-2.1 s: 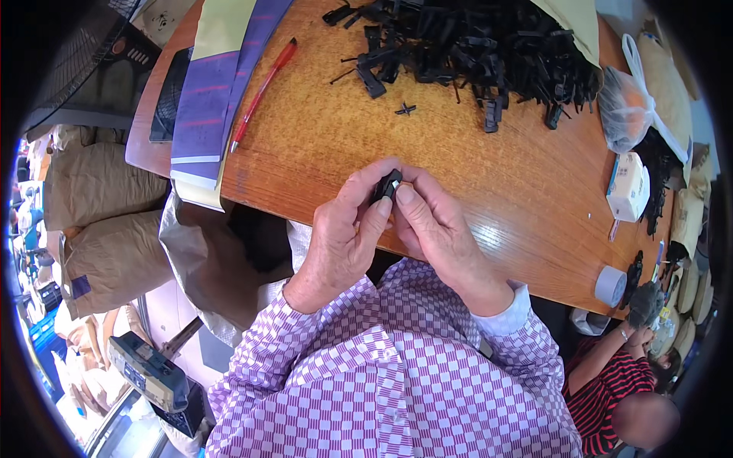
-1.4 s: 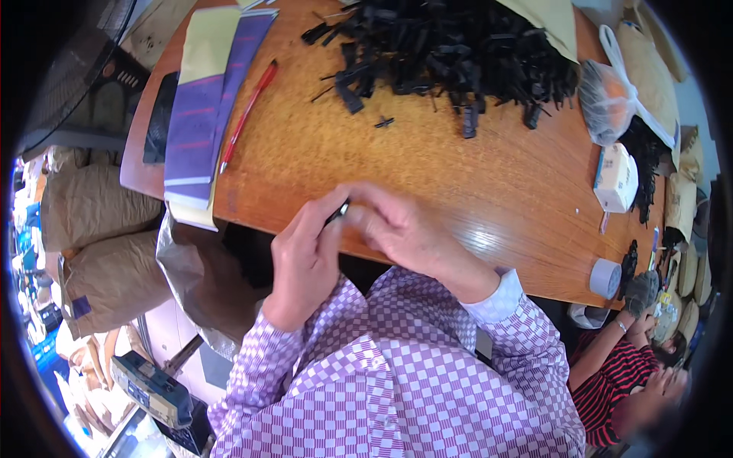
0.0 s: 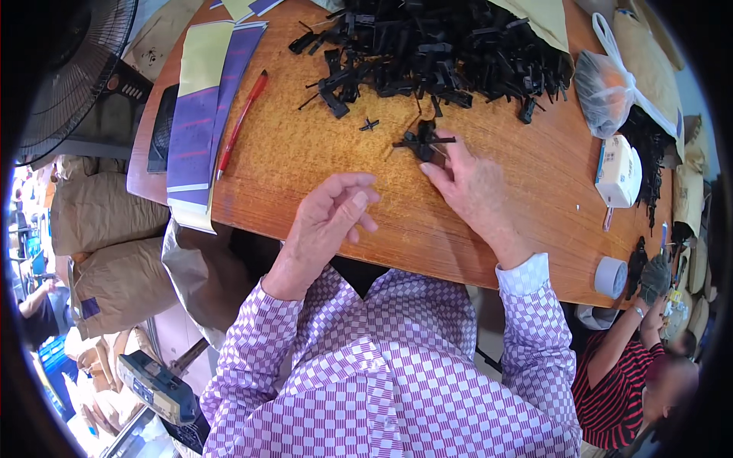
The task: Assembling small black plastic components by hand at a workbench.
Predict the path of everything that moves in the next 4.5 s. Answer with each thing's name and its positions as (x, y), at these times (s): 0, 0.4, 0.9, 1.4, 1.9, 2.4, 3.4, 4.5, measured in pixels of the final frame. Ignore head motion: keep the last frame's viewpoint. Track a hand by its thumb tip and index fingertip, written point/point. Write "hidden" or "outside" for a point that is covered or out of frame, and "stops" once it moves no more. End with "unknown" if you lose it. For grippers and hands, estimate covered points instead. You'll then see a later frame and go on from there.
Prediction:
small metal blade: hidden hidden hidden (472, 162) (427, 224) (374, 290) (354, 183) (344, 202)
black plastic clip: (426, 137) (421, 133) (414, 139) (438, 142) (396, 242) (364, 273) (305, 198) (339, 198)
black plastic clip: (413, 145) (391, 124) stops
left hand: (366, 195)/(374, 183) (346, 190)/(358, 179) (360, 194)/(367, 181) (408, 177)/(413, 151) (388, 268)/(395, 219) (376, 286)/(359, 269) (286, 201)/(294, 168) (333, 215)/(330, 169)
right hand: (436, 164)/(442, 151) (454, 136)/(454, 119) (427, 152)/(431, 147) (459, 168)/(457, 173) (417, 272)/(417, 269) (379, 300)/(378, 290) (334, 200)/(334, 196) (344, 200)/(334, 185)

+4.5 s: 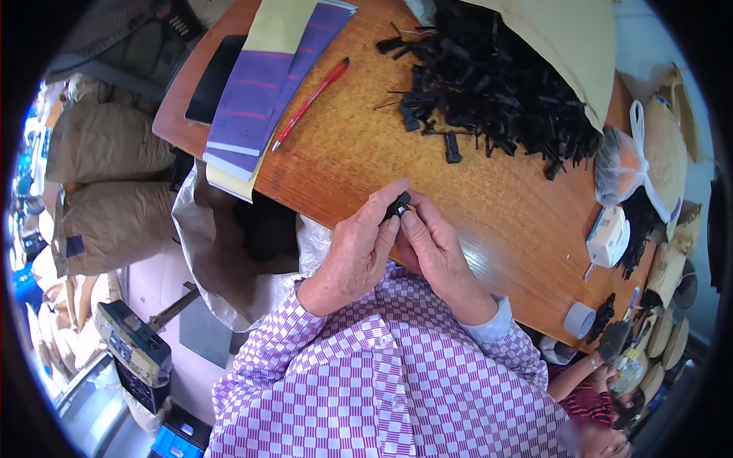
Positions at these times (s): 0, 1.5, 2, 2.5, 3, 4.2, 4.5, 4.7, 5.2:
small metal blade: (402, 211) hidden hidden (435, 216) (438, 209) (424, 216) (407, 194) (424, 171) (459, 124)
black plastic clip: (451, 147) (424, 233) (432, 213) (429, 216) (399, 199) (415, 212) (396, 197) (370, 198) hidden
left hand: (392, 220)/(402, 181) (423, 210)/(432, 213) (434, 229)/(435, 202) (426, 226)/(438, 200) (404, 210)/(403, 177) (418, 225)/(424, 201) (403, 204)/(401, 186) (376, 185)/(378, 189) (388, 181)/(395, 174)
right hand: (407, 211)/(393, 192) (442, 240)/(442, 219) (449, 228)/(437, 206) (439, 223)/(428, 203) (433, 219)/(427, 202) (431, 221)/(420, 220) (408, 201)/(408, 200) (414, 151)/(427, 143) (446, 129)/(451, 128)

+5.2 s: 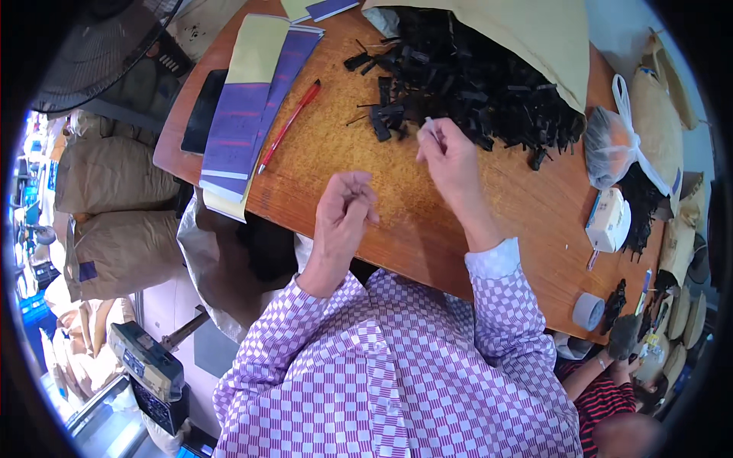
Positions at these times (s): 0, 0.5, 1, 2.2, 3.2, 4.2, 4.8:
small metal blade: (432, 127) (448, 121) (466, 115) (414, 235) (434, 199) hidden (443, 209)
black plastic clip: hidden hidden (416, 138) (411, 199) (412, 219) (395, 203) (396, 205)
left hand: (365, 190)/(372, 183) (380, 194)/(377, 171) (386, 182)/(373, 153) (406, 209)/(408, 176) (406, 227)/(410, 213) (394, 220)/(404, 195) (396, 204)/(397, 178)
right hand: (419, 134)/(425, 133) (400, 108)/(405, 103) (449, 121)/(450, 130) (408, 247)/(407, 258) (411, 217)/(413, 199) (404, 212)/(393, 196) (429, 218)/(422, 208)

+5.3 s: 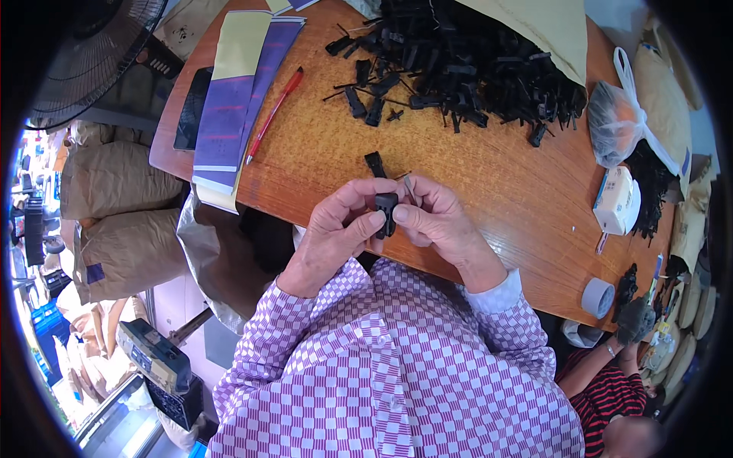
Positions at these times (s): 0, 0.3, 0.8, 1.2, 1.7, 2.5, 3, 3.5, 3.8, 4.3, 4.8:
small metal blade: (409, 189) (390, 190) (347, 203) hidden hidden hidden (358, 208) (398, 200) (427, 195) (408, 196) (368, 203)
black plastic clip: (386, 213) (369, 210) (337, 201) (294, 233) hidden hidden hidden hidden hidden hidden hidden
black plastic clip: (376, 165) (376, 165) (376, 165) (376, 165) (373, 192) (355, 201) (349, 207) (354, 190) (384, 207) (384, 218) (361, 201)
left hand: (385, 214)/(392, 187) (376, 223)/(381, 194) (345, 212)/(336, 190) (298, 233)/(294, 222) (365, 229)/(344, 176) (366, 216)/(357, 182) (360, 220)/(351, 197) (366, 201)/(363, 183) (371, 204)/(384, 174) (391, 229)/(399, 197) (365, 213)/(369, 181)
right hand: (397, 209)/(398, 208) (374, 204)/(372, 207) (352, 206)/(353, 206) (345, 207)/(350, 195) (373, 183)/(375, 168) (377, 203)/(374, 202) (361, 212)/(370, 213) (394, 201)/(391, 197) (413, 205)/(403, 200) (392, 212)/(388, 207) (371, 207)/(364, 191)

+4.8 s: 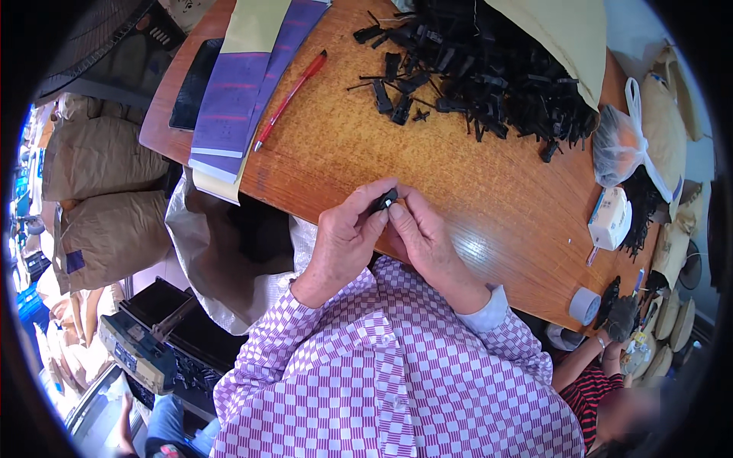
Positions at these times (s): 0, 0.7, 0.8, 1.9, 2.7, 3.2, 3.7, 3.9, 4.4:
small metal blade: (388, 204) hidden hidden (425, 183) (386, 197) (425, 188) (453, 194) (445, 194) (401, 193)
black plastic clip: (383, 202) (351, 224) (353, 224) (381, 214) hidden hidden hidden hidden hidden
black plastic clip: (402, 109) hidden hidden (409, 197) (375, 198) (389, 185) (435, 215) (423, 210) (399, 191)
left hand: (384, 214)/(392, 182) (347, 189)/(356, 198) (348, 190)/(356, 201) (417, 220)/(419, 180) (387, 208)/(381, 185) (393, 185)/(398, 158) (436, 218)/(446, 194) (427, 223)/(439, 190) (398, 201)/(404, 172)
right hand: (393, 209)/(383, 191) (410, 125)/(405, 105) (409, 126)/(406, 106) (422, 192)/(409, 190) (390, 202)/(387, 203) (426, 199)/(415, 191) (435, 212)/(426, 196) (428, 207)/(421, 192) (408, 198)/(394, 181)

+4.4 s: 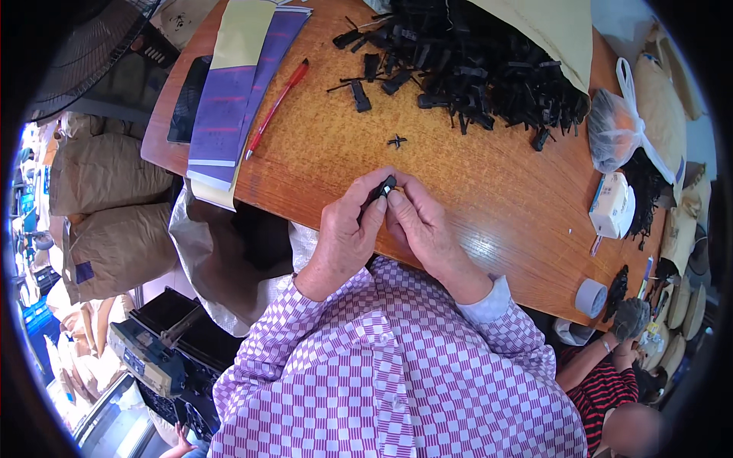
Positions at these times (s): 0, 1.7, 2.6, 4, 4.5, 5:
small metal blade: (386, 191) hidden (382, 206) (420, 183) (395, 187) (372, 190)
black plastic clip: (360, 96) (365, 186) (378, 204) (392, 206) (386, 201) (365, 193)
left hand: (382, 199)/(386, 170) (337, 178)/(355, 173) (385, 221)/(382, 186) (389, 206)/(394, 179) (392, 219)/(396, 182) (370, 205)/(367, 181)
right hand: (391, 195)/(378, 180) (387, 185)/(381, 166) (389, 210)/(377, 189) (408, 199)/(401, 193) (399, 205)/(398, 209) (377, 195)/(374, 194)

